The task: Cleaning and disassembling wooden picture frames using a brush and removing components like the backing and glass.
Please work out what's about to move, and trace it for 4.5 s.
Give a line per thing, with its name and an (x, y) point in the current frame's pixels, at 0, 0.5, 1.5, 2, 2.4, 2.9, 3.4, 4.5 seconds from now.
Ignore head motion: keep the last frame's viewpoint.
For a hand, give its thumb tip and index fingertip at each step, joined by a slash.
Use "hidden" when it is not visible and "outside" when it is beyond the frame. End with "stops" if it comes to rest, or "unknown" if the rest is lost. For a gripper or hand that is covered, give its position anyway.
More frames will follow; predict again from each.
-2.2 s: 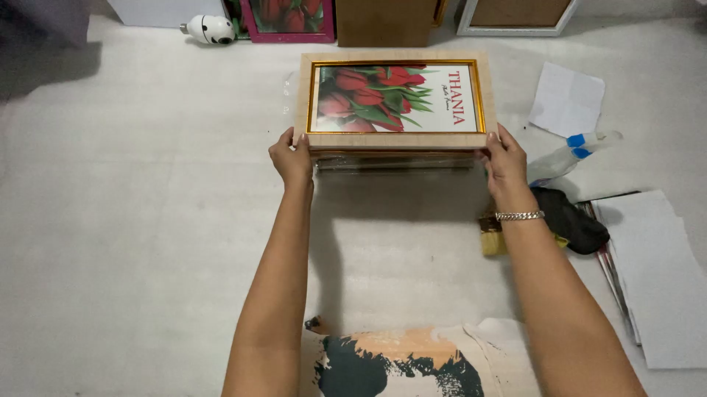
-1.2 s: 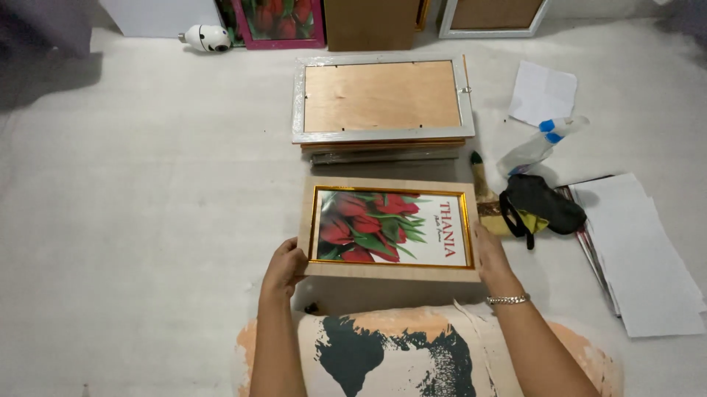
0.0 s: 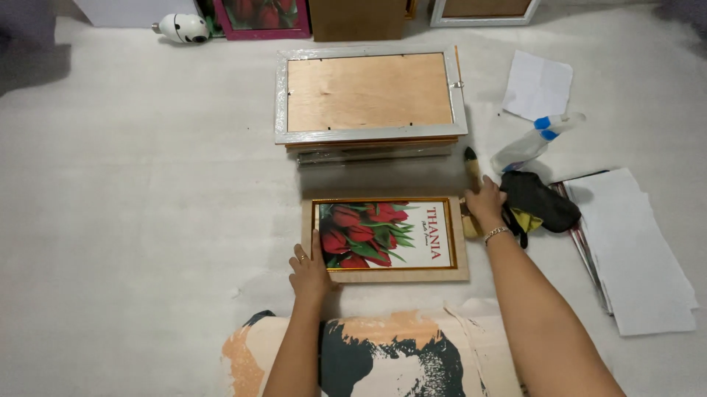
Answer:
wide paintbrush with green-tipped wooden handle: (476, 196) (496, 197) (464, 241) (466, 240) (369, 208) (377, 216) (369, 248) (335, 239)
left hand: (340, 287)/(311, 232) (338, 284)/(311, 228) (342, 265)/(301, 229) (326, 244)/(293, 231) (317, 240)/(288, 232) (312, 241)/(286, 235) (303, 237)/(285, 235) (293, 233)/(284, 236)
right hand: (467, 190)/(484, 176) (483, 183)/(504, 184) (453, 229)/(467, 233) (468, 221)/(479, 233) (378, 213)/(376, 208) (394, 220)/(383, 209) (373, 250)/(370, 245) (327, 228)/(341, 225)

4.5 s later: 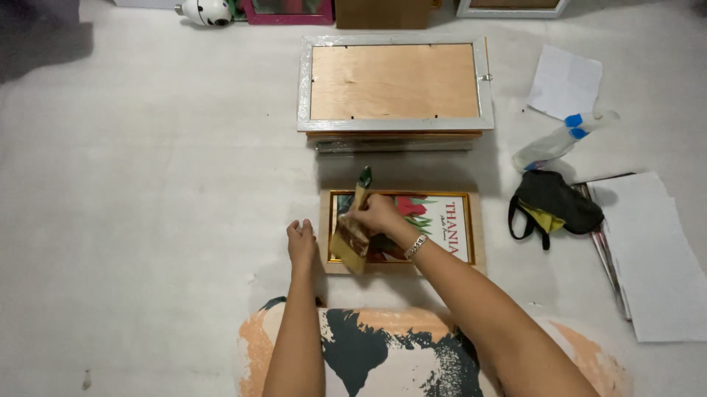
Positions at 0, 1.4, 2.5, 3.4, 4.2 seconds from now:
wide paintbrush with green-tipped wooden handle: (353, 227) (433, 218) (448, 243) (410, 187) (362, 207)
right hand: (344, 216)/(357, 215) (434, 216)/(441, 216) (456, 241)/(453, 233) (409, 192)/(415, 185) (357, 206)/(365, 196)

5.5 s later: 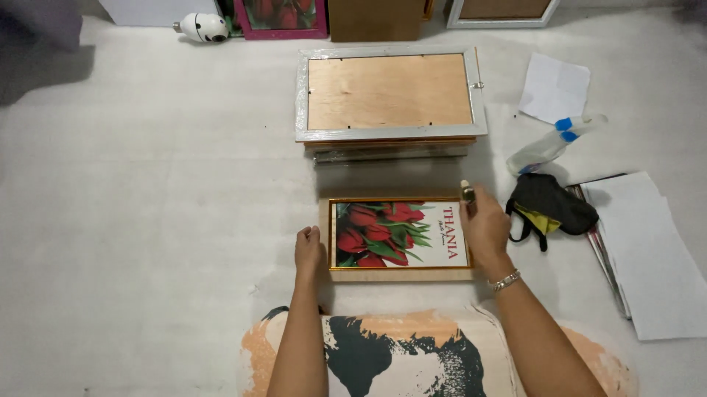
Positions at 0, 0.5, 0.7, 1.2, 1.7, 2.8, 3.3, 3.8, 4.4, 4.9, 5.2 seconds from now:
light wooden picture frame with gold trim and tulip print: (400, 236) (400, 236) (400, 236) (400, 236) (400, 236) (400, 232) (410, 206) (415, 214) (410, 239) (402, 239) (402, 238)
wide paintbrush with green-tipped wooden handle: (468, 196) (394, 232) (484, 221) (403, 254) (514, 191) (505, 179) stops
left hand: (318, 227)/(311, 229) (316, 227)/(310, 229) (319, 227)/(311, 230) (318, 228)/(310, 231) (318, 227)/(308, 229) (334, 233)/(317, 220) (323, 219)/(310, 201) (302, 216)/(308, 211) (320, 236)/(316, 231) (326, 241)/(319, 225) (327, 239)/(318, 227)
right hand: (462, 203)/(470, 195) (387, 234)/(396, 231) (474, 227)/(486, 219) (402, 253)/(408, 247) (508, 215)/(495, 197) (472, 220)/(477, 210) (501, 196)/(506, 184) (522, 193)/(512, 197) (488, 226)/(492, 222) (472, 235)/(477, 229) (478, 231)/(479, 225)

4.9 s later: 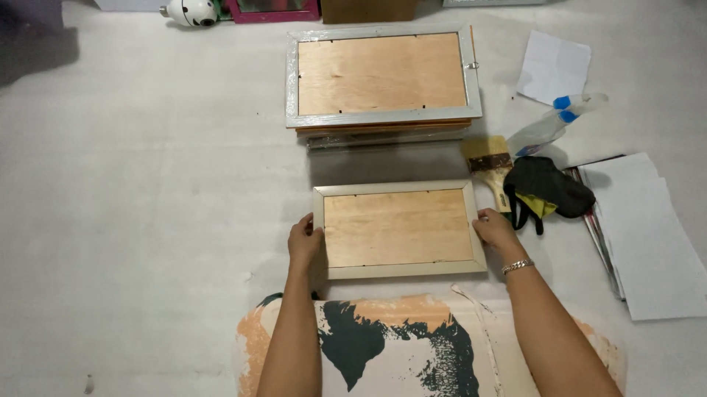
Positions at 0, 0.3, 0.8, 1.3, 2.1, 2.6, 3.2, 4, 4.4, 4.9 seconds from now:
wide paintbrush with green-tipped wooden handle: (490, 170) (490, 170) (499, 169) (519, 178) (486, 161) (466, 169) (322, 190) (317, 180) (348, 246) (473, 245)
left hand: (321, 232)/(314, 216) (321, 231)/(312, 218) (323, 229)/(311, 221) (323, 228)/(312, 221) (321, 226)/(312, 219) (322, 224)/(313, 219) (305, 216)/(313, 221) (268, 222)/(285, 219) (270, 221)/(287, 219) (275, 219)/(292, 218)
right hand: (469, 224)/(475, 217) (476, 220)/(477, 214) (500, 209)/(517, 204) (516, 180)/(530, 171) (476, 173)/(475, 158) (469, 179)/(479, 153) (344, 203)/(339, 187) (333, 187)/(341, 177) (370, 252)/(367, 244) (484, 242)/(483, 237)

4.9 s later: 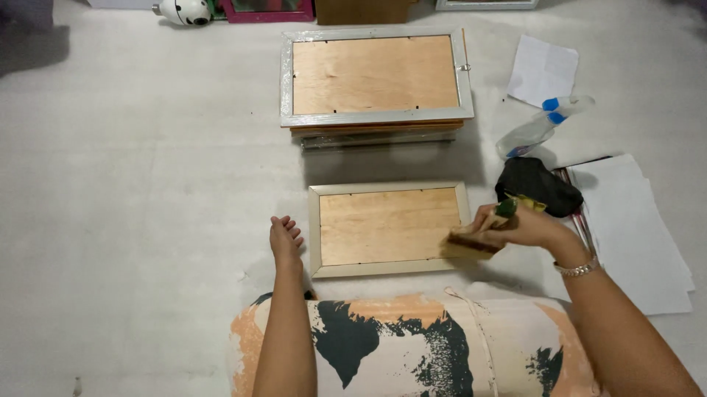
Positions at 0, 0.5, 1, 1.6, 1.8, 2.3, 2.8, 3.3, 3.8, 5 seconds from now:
wide paintbrush with green-tipped wooden handle: (478, 235) (442, 205) (418, 193) (371, 219) (362, 225) (339, 245) (336, 200) (421, 198) (437, 215) (463, 229)
right hand: (480, 240)/(478, 235) (447, 208)/(444, 199) (417, 200)/(413, 193) (370, 224)/(369, 218) (358, 227)/(352, 221) (337, 244)/(329, 236) (333, 203)/(335, 190) (417, 200)/(421, 191) (437, 217)/(438, 205) (467, 227)/(467, 218)

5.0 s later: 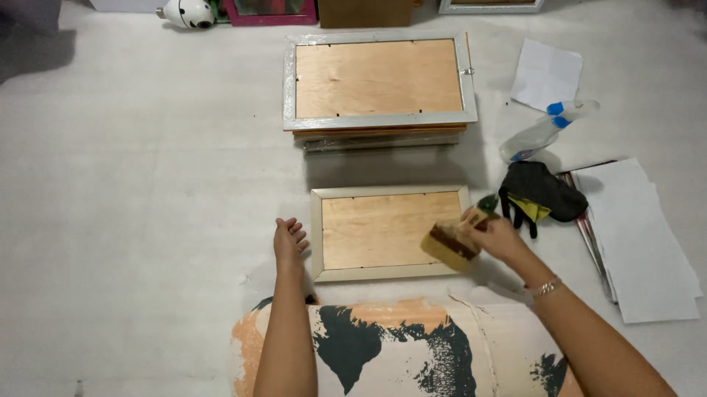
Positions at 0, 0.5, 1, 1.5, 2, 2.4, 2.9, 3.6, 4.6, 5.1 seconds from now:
wide paintbrush with green-tipped wooden handle: (462, 234) (493, 178) (485, 181) stops
black and yellow cloth: (544, 192) (544, 192) (544, 192) (533, 187) (558, 189) (527, 195) (527, 191) (537, 216) stops
left hand: (275, 218)/(294, 219) (274, 217)/(293, 219) (273, 220)/(291, 222) (278, 216)/(295, 220) (280, 219)/(296, 222) (286, 220)/(298, 225) (298, 220)/(303, 226) (324, 233)/(308, 226) stops
right hand: (465, 232)/(465, 222) (486, 183)/(488, 174) (495, 201)/(482, 194) (552, 199)/(550, 194) (587, 199)/(580, 192) (529, 202)/(553, 181) (528, 204)/(541, 191) (457, 219)/(469, 207) (423, 203)/(424, 198) (426, 201)/(425, 199)

